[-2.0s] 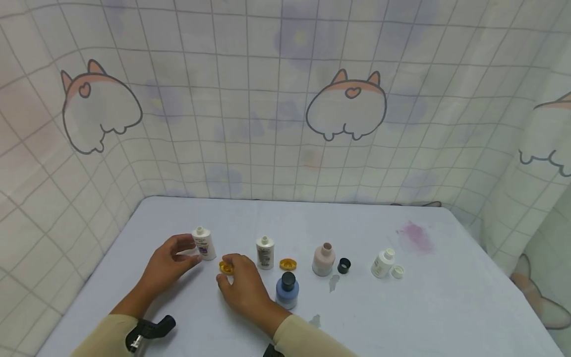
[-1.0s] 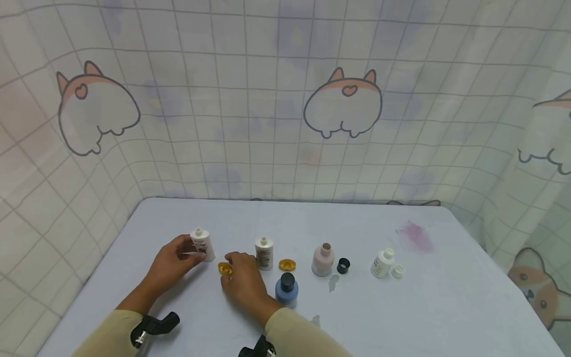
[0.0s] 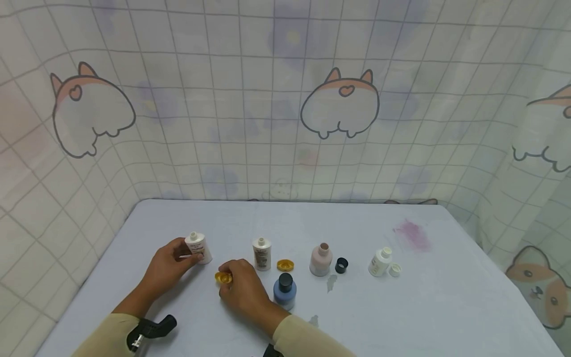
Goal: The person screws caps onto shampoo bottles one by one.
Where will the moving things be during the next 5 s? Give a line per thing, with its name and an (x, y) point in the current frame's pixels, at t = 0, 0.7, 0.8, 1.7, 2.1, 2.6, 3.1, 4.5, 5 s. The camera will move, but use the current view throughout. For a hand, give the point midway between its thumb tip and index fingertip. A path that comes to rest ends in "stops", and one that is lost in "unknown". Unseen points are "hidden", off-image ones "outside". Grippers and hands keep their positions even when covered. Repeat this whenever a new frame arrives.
white shampoo bottle: (199, 248) (197, 253) (198, 254) (219, 266) (228, 269) (236, 275) (246, 286) (275, 305) (283, 311)
gold oval cap: (223, 278) (223, 283) (224, 286) (237, 295) (242, 297) (252, 299) (269, 305) (300, 302) (306, 302)
left hand: (203, 247) (202, 252) (203, 253) (224, 265) (233, 268) (240, 274) (249, 284) (276, 304) (283, 308)
right hand: (224, 274) (222, 280) (223, 282) (235, 291) (239, 293) (249, 294) (266, 301) (295, 298) (300, 297)

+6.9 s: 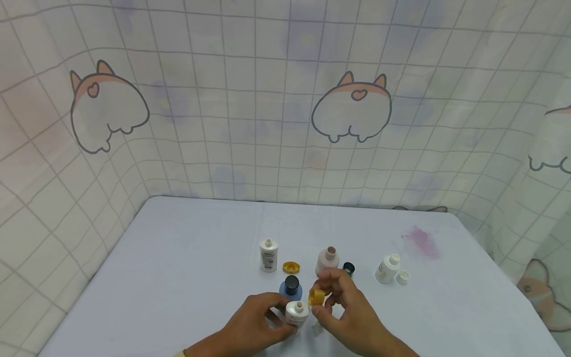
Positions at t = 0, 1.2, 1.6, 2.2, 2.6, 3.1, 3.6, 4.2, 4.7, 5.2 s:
gold oval cap: (316, 297) (308, 300) (304, 303) (301, 307) stops
right hand: (312, 287) (300, 297) (297, 299) (296, 303) (299, 297) (296, 300) (300, 302) (301, 302) (297, 299) (297, 300)

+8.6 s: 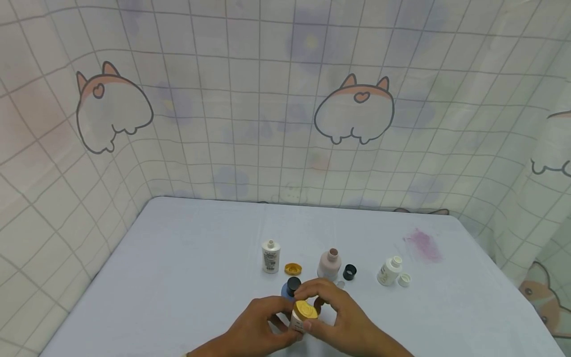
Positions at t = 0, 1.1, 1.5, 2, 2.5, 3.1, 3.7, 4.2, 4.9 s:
white shampoo bottle: (301, 321) (301, 323) (300, 323) (300, 321) (302, 319) (303, 319) (298, 314) (287, 311) (267, 298)
gold oval cap: (306, 309) (305, 314) (303, 314) (302, 311) (304, 308) (304, 308) (300, 303) (288, 299) (266, 285)
left hand: (300, 318) (301, 317) (301, 318) (298, 317) (298, 315) (297, 315) (296, 311) (288, 307) (268, 293)
right hand: (299, 301) (302, 304) (298, 307) (300, 305) (303, 305) (304, 305) (301, 303) (305, 297) (309, 293)

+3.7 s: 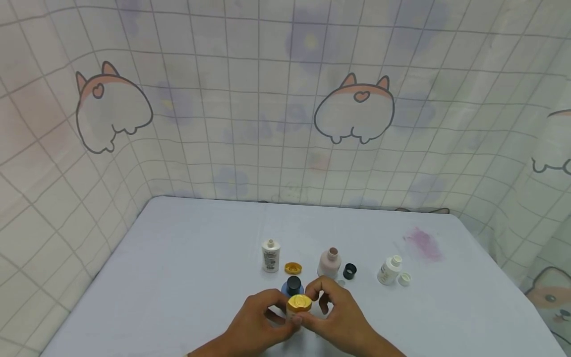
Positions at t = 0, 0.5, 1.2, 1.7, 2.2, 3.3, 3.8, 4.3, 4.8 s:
white shampoo bottle: (298, 313) (287, 310) (266, 297) (248, 279) (230, 265) (211, 254) stops
gold oval cap: (300, 302) (288, 298) (266, 284) (245, 268) (226, 253) (208, 241) stops
left hand: (296, 310) (287, 306) (268, 293) (249, 277) (232, 264) (214, 252) (213, 253) (208, 258) (226, 280)
right hand: (301, 302) (304, 296) (309, 292) (311, 291) stops

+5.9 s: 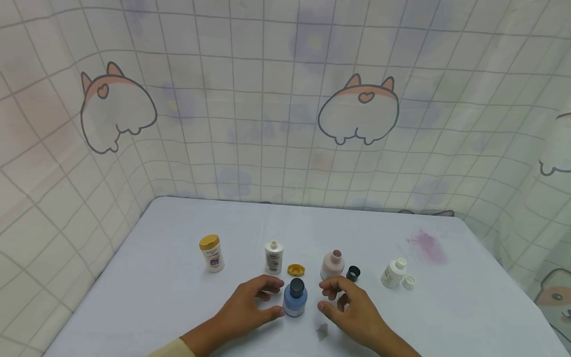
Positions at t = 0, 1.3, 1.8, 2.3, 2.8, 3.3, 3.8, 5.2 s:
blue bottle with black cap: (295, 297) (291, 297) (277, 293) (261, 287) (245, 284) (233, 281) stops
left hand: (284, 292) (291, 291) (277, 287) (262, 282) (247, 279) (235, 277) (231, 277) (271, 284)

